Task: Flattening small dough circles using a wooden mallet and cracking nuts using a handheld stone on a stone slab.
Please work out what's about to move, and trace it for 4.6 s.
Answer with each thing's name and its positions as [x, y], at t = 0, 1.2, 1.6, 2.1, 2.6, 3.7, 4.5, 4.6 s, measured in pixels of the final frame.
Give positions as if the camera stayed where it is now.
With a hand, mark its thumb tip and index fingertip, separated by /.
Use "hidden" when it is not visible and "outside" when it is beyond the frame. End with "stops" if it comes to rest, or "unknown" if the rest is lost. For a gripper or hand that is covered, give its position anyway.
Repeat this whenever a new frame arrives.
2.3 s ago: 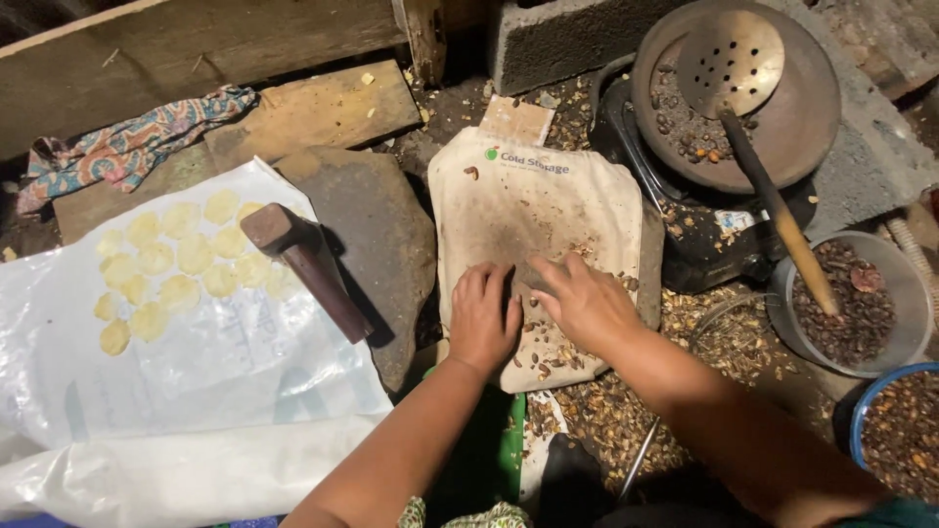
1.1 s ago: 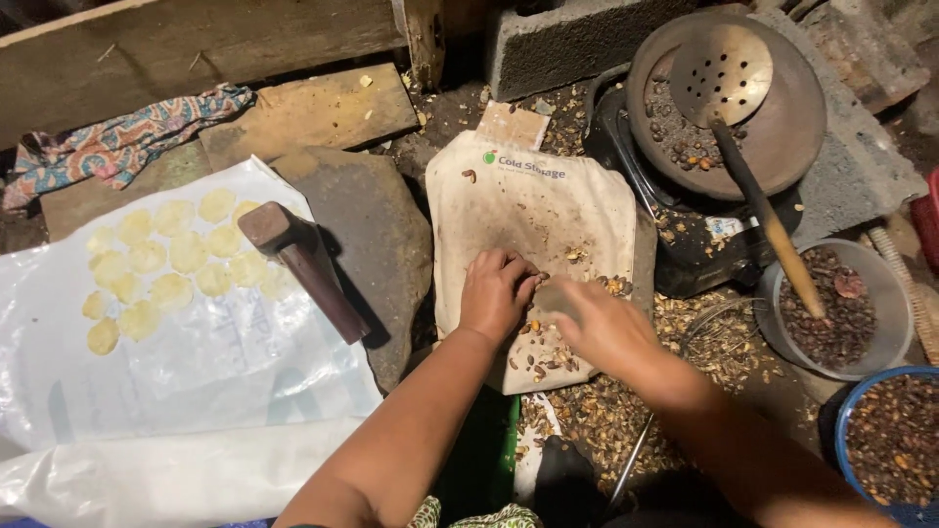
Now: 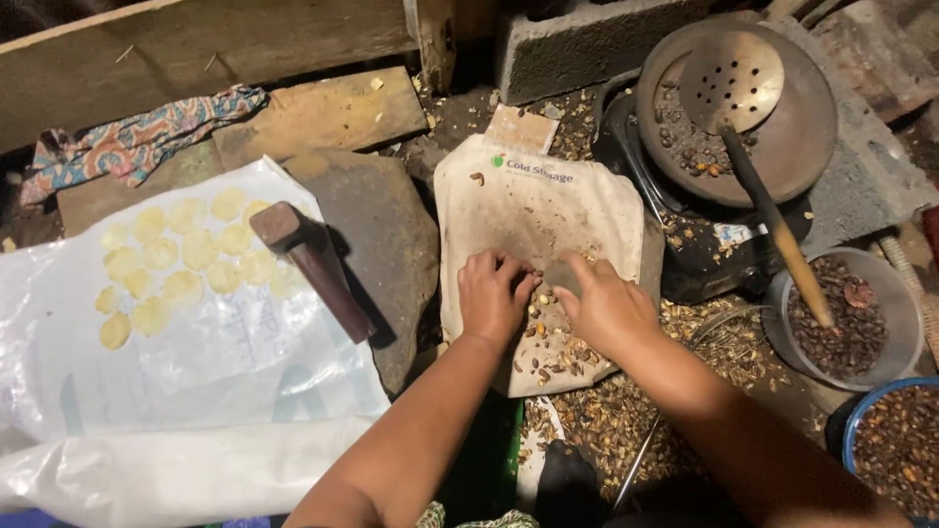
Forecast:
rounded grey stone: [563, 277] [546, 263] [552, 277] [549, 259] [556, 256] [546, 259] stops
left hand: [534, 282]/[525, 271] [510, 284]/[512, 270] [519, 277]/[514, 274] [515, 286]/[512, 271] [530, 283]/[517, 267] [508, 284]/[510, 266] stops
right hand: [560, 293]/[560, 259] [549, 276]/[552, 240] [551, 294]/[543, 263] [546, 280]/[547, 243] [551, 282]/[554, 245] [541, 273]/[548, 238] [533, 278]/[531, 243] [536, 271]/[540, 241]

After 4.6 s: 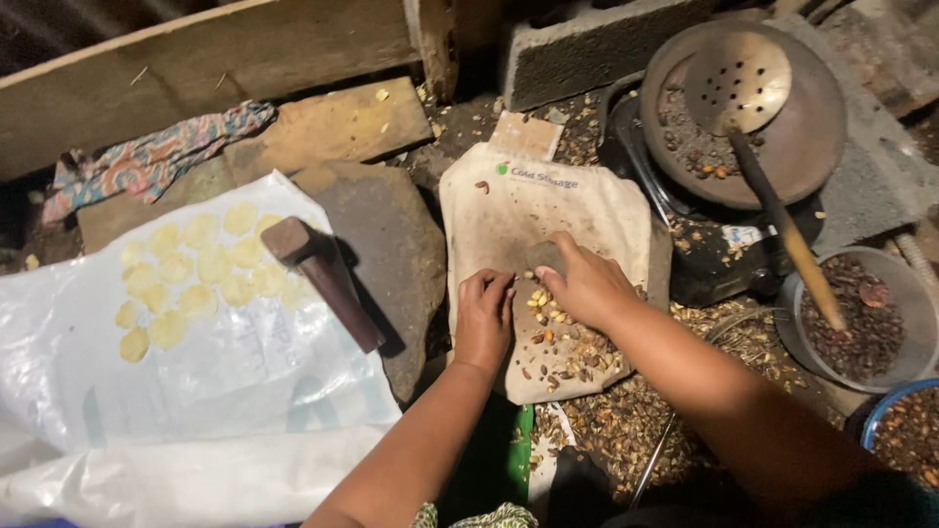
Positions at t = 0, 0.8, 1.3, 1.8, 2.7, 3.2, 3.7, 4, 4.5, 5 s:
rounded grey stone: [549, 260] [552, 258] [550, 277] [537, 251] [526, 250] [518, 255] [590, 244] [598, 248] [585, 245] [539, 235]
left hand: [516, 290]/[515, 277] [505, 293]/[514, 275] [524, 282]/[512, 248] [503, 279]/[504, 251] [505, 276]/[491, 251] [504, 297]/[489, 259] [513, 289]/[514, 282] [513, 289]/[513, 279] [511, 285]/[507, 287] [506, 276]/[506, 293]
right hand: [543, 277]/[546, 246] [551, 278]/[559, 244] [557, 294]/[550, 261] [541, 266]/[539, 234] [531, 276]/[527, 241] [515, 276]/[516, 245] [585, 272]/[576, 223] [537, 342]/[539, 338] [563, 273]/[561, 225] [535, 239]/[541, 210]

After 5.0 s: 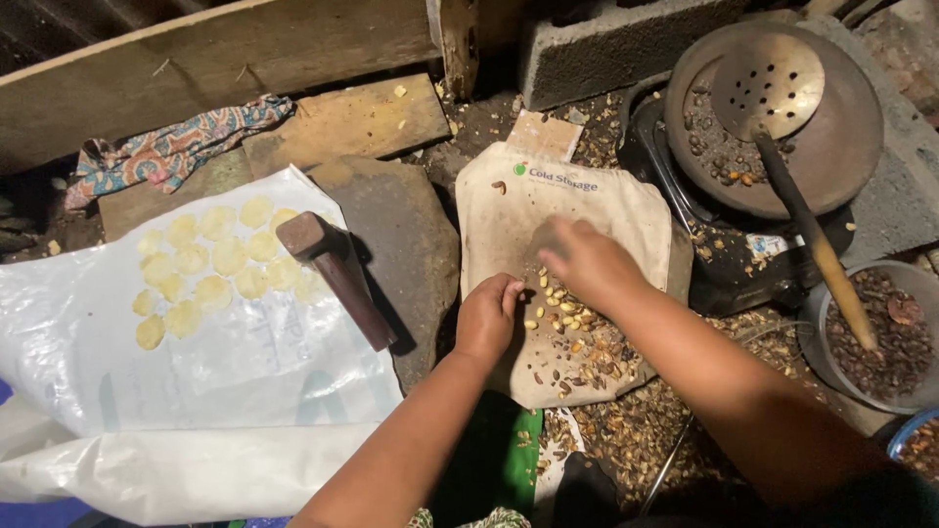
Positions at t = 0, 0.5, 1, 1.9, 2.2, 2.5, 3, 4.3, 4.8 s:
rounded grey stone: [553, 242] [566, 270] [587, 264] [548, 253] [617, 241] [621, 258] stops
handful of pale yellow nut kernels: [556, 304] [556, 304] [556, 304] [556, 304] [556, 304] [556, 304] [510, 340] [531, 300] [488, 297]
left hand: [519, 283]/[517, 300] [523, 282]/[523, 287] [521, 262]/[534, 247] [532, 276]/[526, 261] [540, 271]/[535, 258] [530, 275]/[533, 263] [508, 327]/[515, 342] [537, 297]/[531, 293] [486, 287]/[494, 306]
right hand: [549, 246]/[556, 216] [555, 278]/[571, 254] [566, 273]/[585, 248] [543, 271]/[547, 246] [604, 270]/[593, 227] [581, 324]/[578, 322] [561, 334]/[563, 331] [604, 328]/[600, 323] [568, 315]/[572, 311]

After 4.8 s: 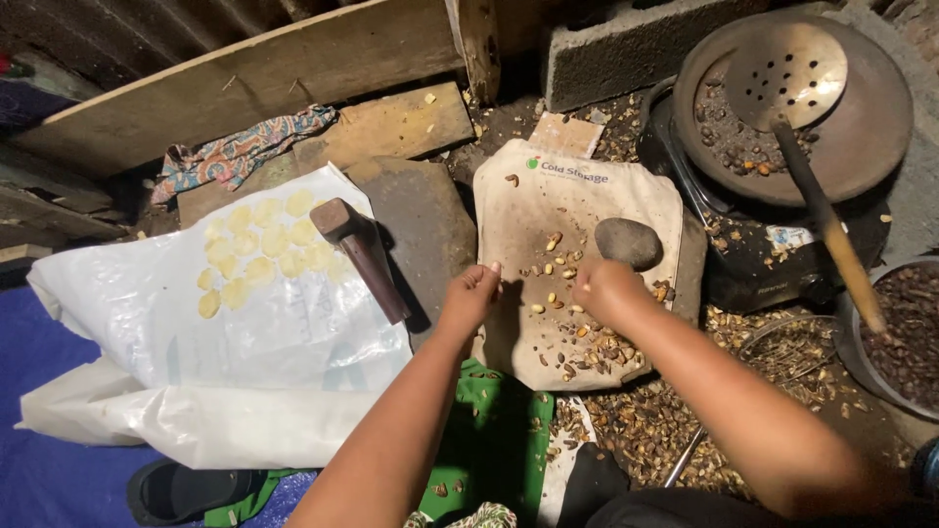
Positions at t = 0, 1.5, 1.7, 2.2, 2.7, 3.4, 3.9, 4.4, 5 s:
handful of pale yellow nut kernels: [490, 271] [529, 245] [540, 242] [534, 240] [504, 297] [534, 292] [545, 308] [502, 302] [505, 297]
left hand: [494, 268]/[501, 286] [532, 241]/[539, 243] [540, 240]/[538, 251] [537, 239]/[533, 243] [501, 264]/[509, 285] [523, 260]/[556, 253] [549, 280]/[567, 266] [506, 273]/[520, 274] [491, 259]/[542, 260]
right hand: [573, 297]/[578, 294] [592, 292]/[581, 281] [593, 287]/[587, 281] [585, 306]/[581, 302] [555, 263]/[554, 256] [564, 273]/[556, 266] [560, 291]/[557, 283] [604, 257]/[592, 251] [559, 271]/[560, 268]

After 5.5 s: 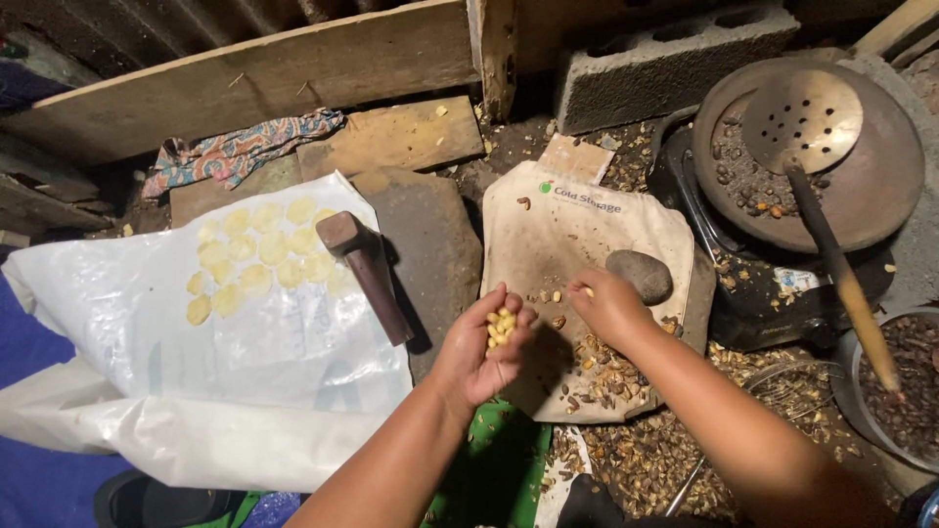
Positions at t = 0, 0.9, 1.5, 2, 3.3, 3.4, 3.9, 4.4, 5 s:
brown wooden mallet: [364, 270] [364, 270] [352, 226] [303, 251] [287, 306] [285, 293] [293, 303] [295, 278] [280, 285]
beige Cold Storage cloth bag: [585, 290] [579, 307] [586, 270] stops
handful of pale yellow nut kernels: [500, 326] hidden hidden [300, 303] [246, 333] [247, 329] [249, 312] hidden hidden
left hand: [498, 288]/[512, 304] [461, 210]/[470, 222] [288, 314]/[294, 299] [306, 306]/[300, 300] [256, 329]/[249, 317] [264, 349]/[252, 325] [260, 323]/[253, 311] [275, 311]/[270, 309] [237, 333]/[237, 325]
right hand: [572, 301]/[575, 304] [477, 211]/[481, 194] [336, 247]/[383, 222] [294, 284]/[326, 281] [280, 327]/[318, 300] [276, 315]/[316, 304] [286, 323]/[321, 305] [286, 298]/[325, 296] [270, 314]/[311, 307]

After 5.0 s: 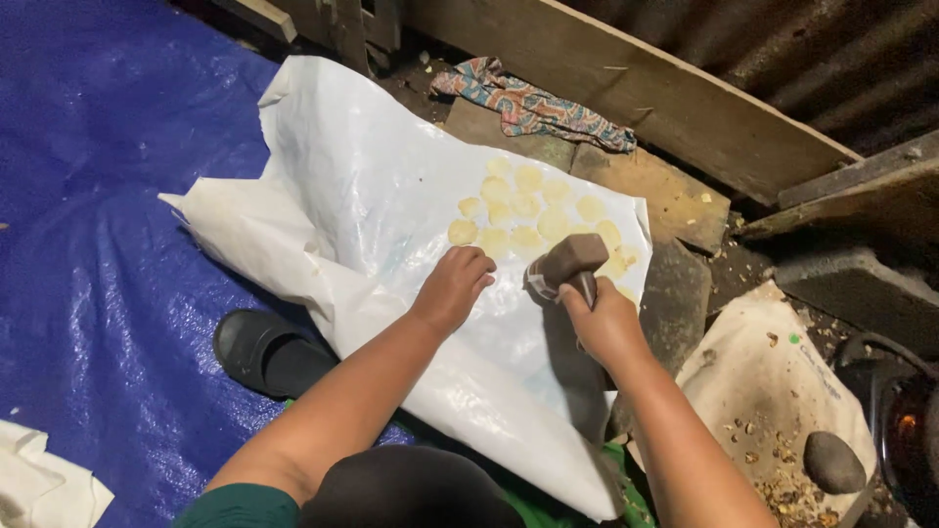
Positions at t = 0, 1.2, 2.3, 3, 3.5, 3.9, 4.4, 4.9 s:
brown wooden mallet: [575, 277] [619, 336] [585, 238] [567, 261] [564, 283] [564, 283] [561, 276] [569, 258]
large white plastic sheet: [428, 277] [428, 277] [428, 277] [428, 277] [447, 282] [423, 292] [397, 304] [397, 304]
left hand: [495, 285]/[493, 275] [531, 248]/[528, 245] [504, 249]/[505, 243] [511, 260]/[508, 254] [499, 290]/[501, 269] [501, 288]/[507, 265] [496, 270]/[490, 265] [498, 267]/[495, 259]
right hand: [561, 298]/[582, 310] [605, 341]/[628, 346] [568, 251]/[589, 267] [557, 279]/[585, 277] [503, 412]/[509, 366] unknown

